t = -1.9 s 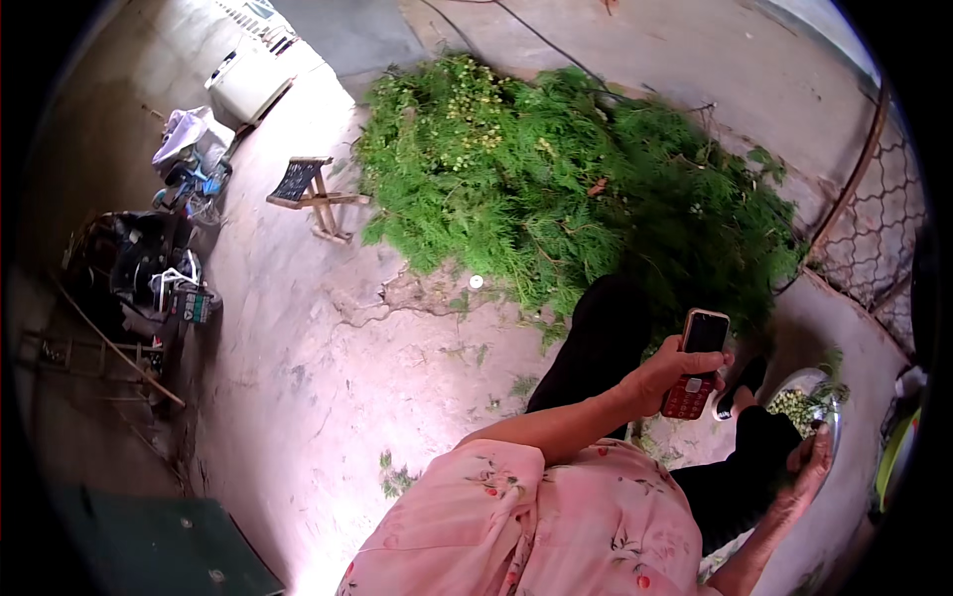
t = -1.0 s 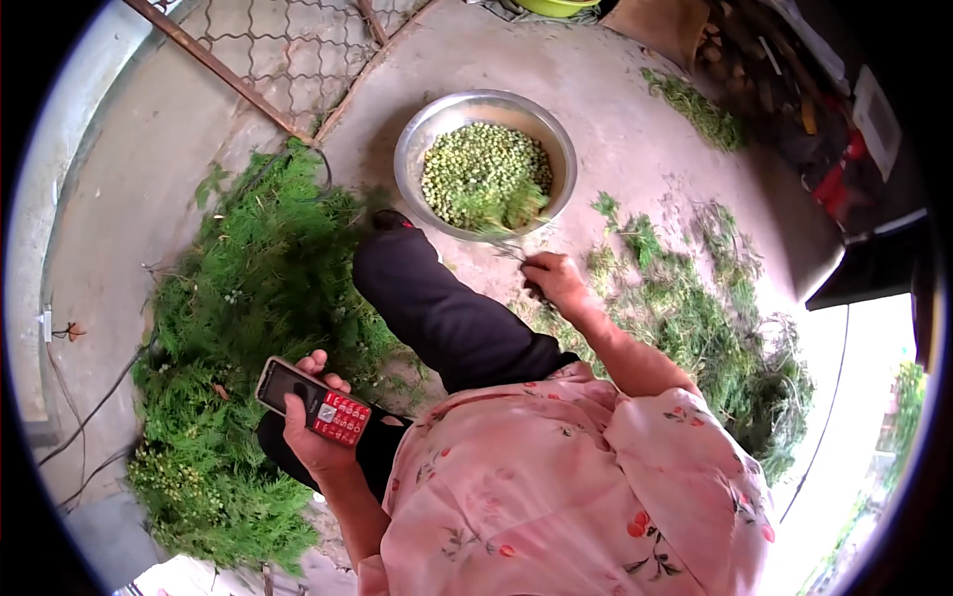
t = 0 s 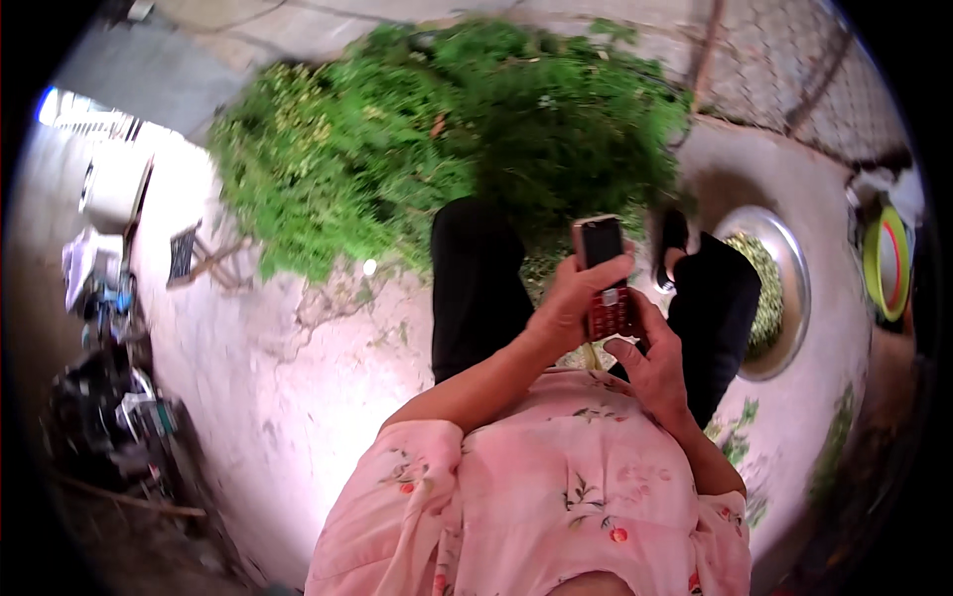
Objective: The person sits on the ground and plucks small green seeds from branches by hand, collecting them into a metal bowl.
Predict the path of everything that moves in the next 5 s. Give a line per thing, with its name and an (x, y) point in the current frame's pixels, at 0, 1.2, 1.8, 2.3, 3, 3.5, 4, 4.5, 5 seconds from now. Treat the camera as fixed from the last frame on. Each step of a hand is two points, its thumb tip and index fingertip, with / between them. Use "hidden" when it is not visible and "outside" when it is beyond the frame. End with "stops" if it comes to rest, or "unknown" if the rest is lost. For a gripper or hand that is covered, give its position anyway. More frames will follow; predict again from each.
red keypad mobile phone: (605, 279) (509, 202) (504, 191) (463, 207) (547, 100) (547, 67) (526, 45) outside outside
left hand: (625, 257)/(628, 249) (540, 238)/(506, 196) (528, 217)/(491, 190) (486, 213)/(467, 203) (582, 124)/(554, 102) (559, 72)/(539, 60) (540, 49)/(522, 43) (533, 45)/(502, 44) (539, 50)/(511, 54)
right hand: (615, 341)/(634, 292) (521, 253)/(533, 208) (524, 235)/(524, 189) (501, 244)/(492, 186) (577, 140)/(586, 95) (572, 87)/(590, 65) (562, 56)/(551, 57) (574, 6)/(573, 1) outside

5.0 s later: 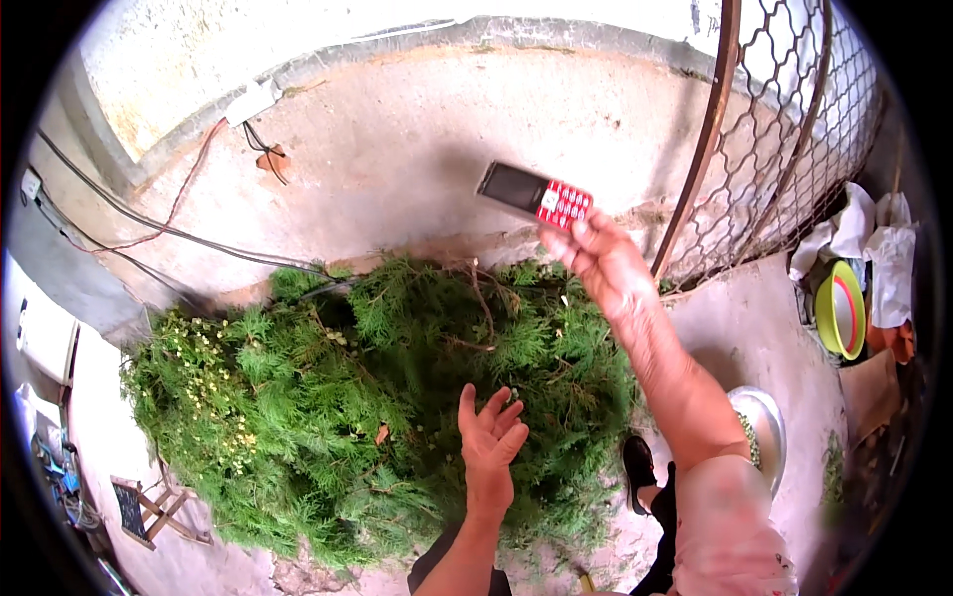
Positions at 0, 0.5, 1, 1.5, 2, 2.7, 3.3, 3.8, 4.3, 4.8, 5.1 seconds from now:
red keypad mobile phone: (536, 197) (503, 50) (499, 47) (502, 43) hidden hidden hidden hidden hidden hidden hidden
forked green cypress branch: (456, 310) (456, 310) (456, 310) (456, 310) (456, 310) (454, 312) (449, 251) (500, 435) (532, 461) (553, 481) (556, 487)
left hand: (524, 424)/(472, 389) (531, 426)/(483, 397) (537, 428)/(495, 403) (536, 428)/(496, 402) (489, 421)/(455, 404) (447, 447)/(445, 436) (428, 469)/(427, 449) (492, 496)/(490, 485) (559, 556)/(555, 541) (560, 581)/(560, 574) (536, 568)/(548, 562)
right hand: (578, 218)/(567, 202) (541, 52)/(529, 56) (536, 40)/(523, 44) (530, 44)/(523, 45) (526, 123)/(519, 114) (491, 314)/(488, 308) (544, 367)/(542, 357) (568, 539)/(558, 533) (587, 587)/(582, 582) (616, 556)/(615, 523) (613, 554)/(603, 527)

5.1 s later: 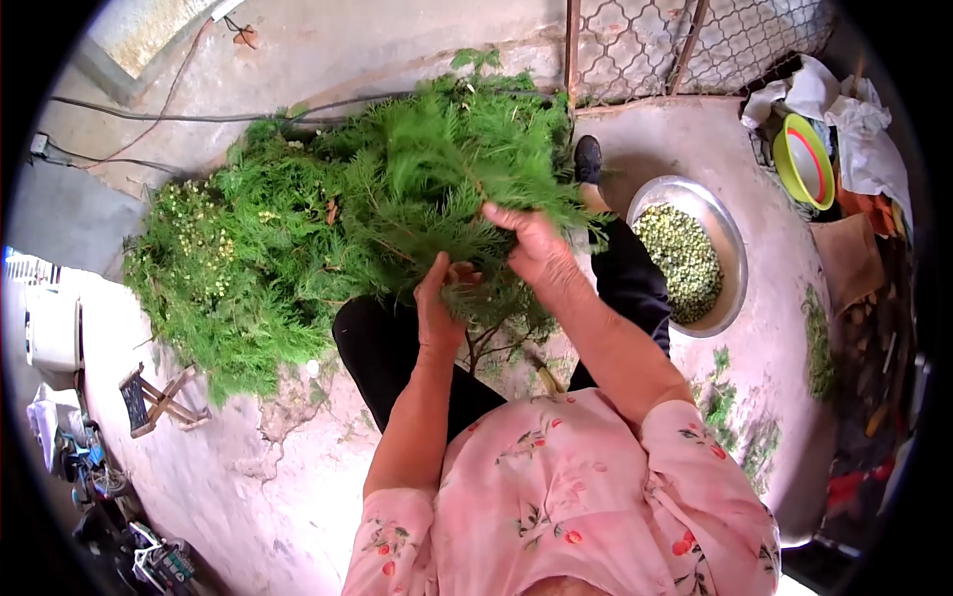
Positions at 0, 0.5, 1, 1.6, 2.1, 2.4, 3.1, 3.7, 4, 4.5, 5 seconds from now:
forked green cypress branch: (462, 201) (469, 215) (452, 232) (453, 236) (457, 255) (453, 260) (451, 255) (459, 258) (475, 257) (472, 263) (464, 269)
left hand: (439, 258)/(454, 258) (424, 250)/(444, 257) (415, 258)/(436, 253) (471, 254)/(462, 238) (452, 248)/(452, 253) (470, 259)/(471, 281) (478, 261)/(481, 262) (492, 277)/(499, 274) (515, 280)/(521, 279) (436, 234)/(440, 252) (397, 243)/(403, 245)
right hand: (489, 200)/(484, 190) (560, 156)/(554, 146) (493, 243)/(495, 236) (498, 282)/(498, 272) (533, 221)/(531, 211) (483, 243)/(479, 234) (490, 259)/(489, 246) (486, 272)/(490, 261) (515, 274)/(519, 264) (677, 238)/(683, 212) (509, 273)/(503, 265)

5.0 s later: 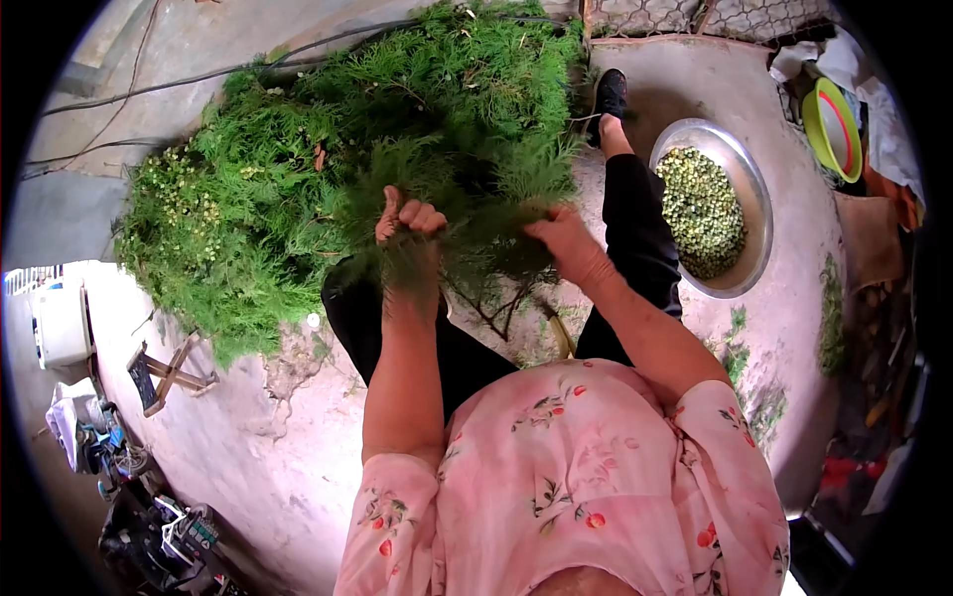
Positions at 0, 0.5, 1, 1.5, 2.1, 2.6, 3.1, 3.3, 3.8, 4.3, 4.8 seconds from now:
forked green cypress branch: (465, 223) (463, 188) (468, 190) (447, 200) (442, 186) (435, 210) (456, 199) (470, 174) (463, 202) (459, 197) (478, 202)
left hand: (385, 196)/(392, 199) (475, 199)/(472, 186) (430, 201)/(431, 205) (373, 208)/(388, 222) (376, 205)/(412, 193) (378, 218)/(416, 227) (387, 220)/(419, 214) (408, 223)/(411, 218) (423, 198)/(426, 184) (460, 213)/(449, 199) (471, 208)/(460, 206)
right hand: (518, 226)/(511, 217) (528, 180)/(528, 155) (576, 144)/(583, 142) (544, 194)/(538, 201) (478, 253)/(459, 226) (485, 251)/(470, 225) (534, 159)/(533, 179) (535, 167)/(536, 175) (535, 262)/(524, 249) (509, 237)/(499, 222) (522, 197)/(506, 185)

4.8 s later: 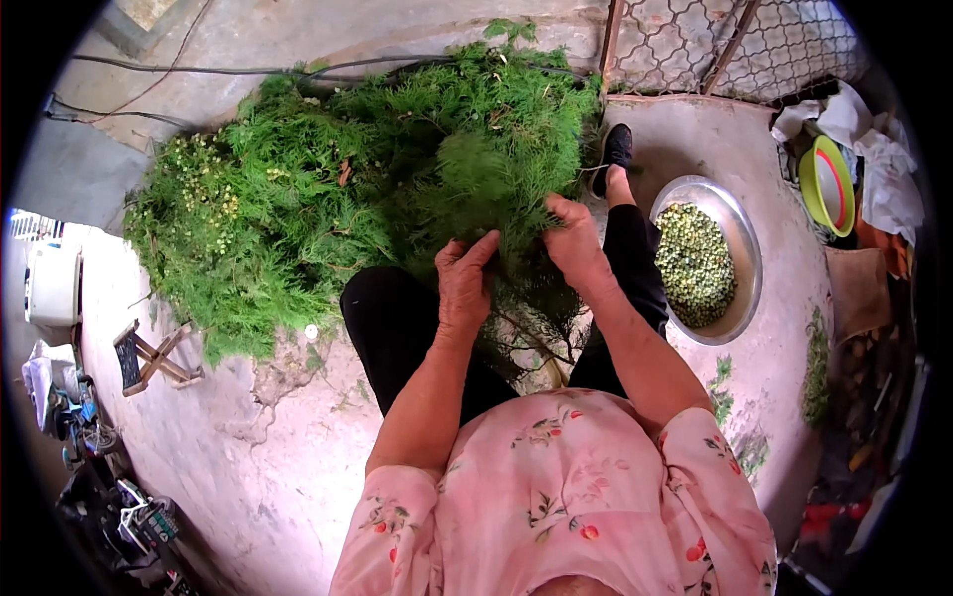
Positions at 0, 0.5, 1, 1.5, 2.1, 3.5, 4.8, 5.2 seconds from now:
forked green cypress branch: (499, 231) (513, 238) (518, 238) (520, 243) (516, 241) (525, 233) (509, 246) (492, 224)
left hand: (492, 235)/(482, 232) (509, 245)/(508, 240) (516, 256)/(517, 240) (519, 259)/(521, 242) (503, 253)/(505, 231) (451, 224)/(477, 217) (447, 247)/(460, 253) (474, 252)/(480, 265)
right hand: (538, 231)/(525, 218) (558, 212)/(552, 207) (520, 239)/(516, 229) (524, 262)/(519, 241) (640, 204)/(630, 194) (553, 236)/(557, 205) (689, 149)/(680, 138) (499, 212)/(508, 189)

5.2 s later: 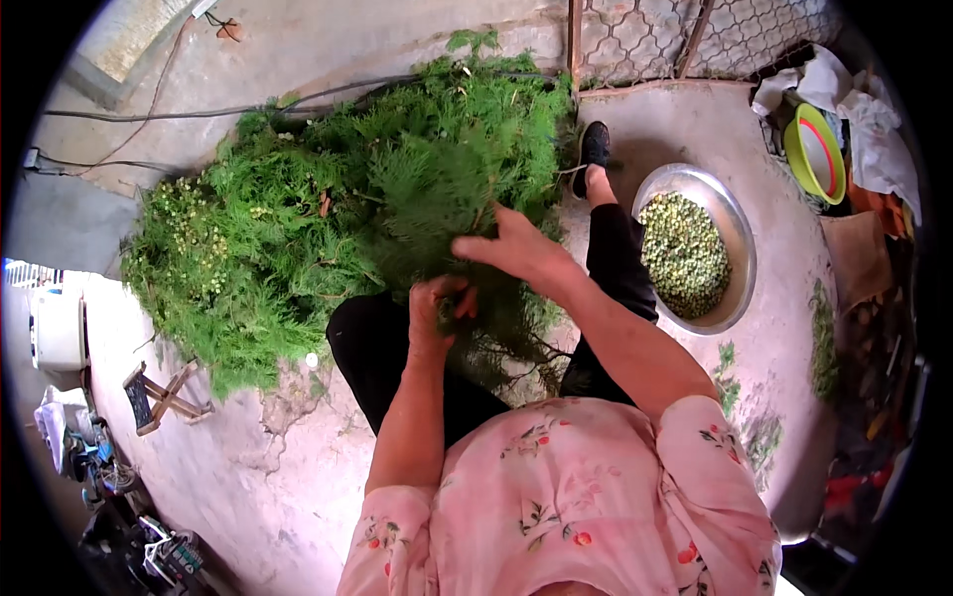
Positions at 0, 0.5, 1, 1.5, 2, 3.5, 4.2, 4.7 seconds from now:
forked green cypress branch: (459, 246) (446, 241) (435, 239) (493, 126) (496, 83) (458, 150) (679, 130) (642, 141)
left hand: (444, 275)/(452, 287) (383, 244)/(395, 237) (341, 177)/(364, 173) (410, 274)/(414, 250) (430, 178)/(462, 163) (463, 148)/(432, 163) (570, 270)/(566, 251) (580, 211)/(605, 206)
right hand: (461, 235)/(472, 208) (536, 197)/(529, 175) (519, 267)/(518, 255) (602, 146)/(606, 154) (662, 188)/(653, 205) (554, 300)/(588, 239) (731, 252)/(698, 233) (717, 263)/(688, 243)

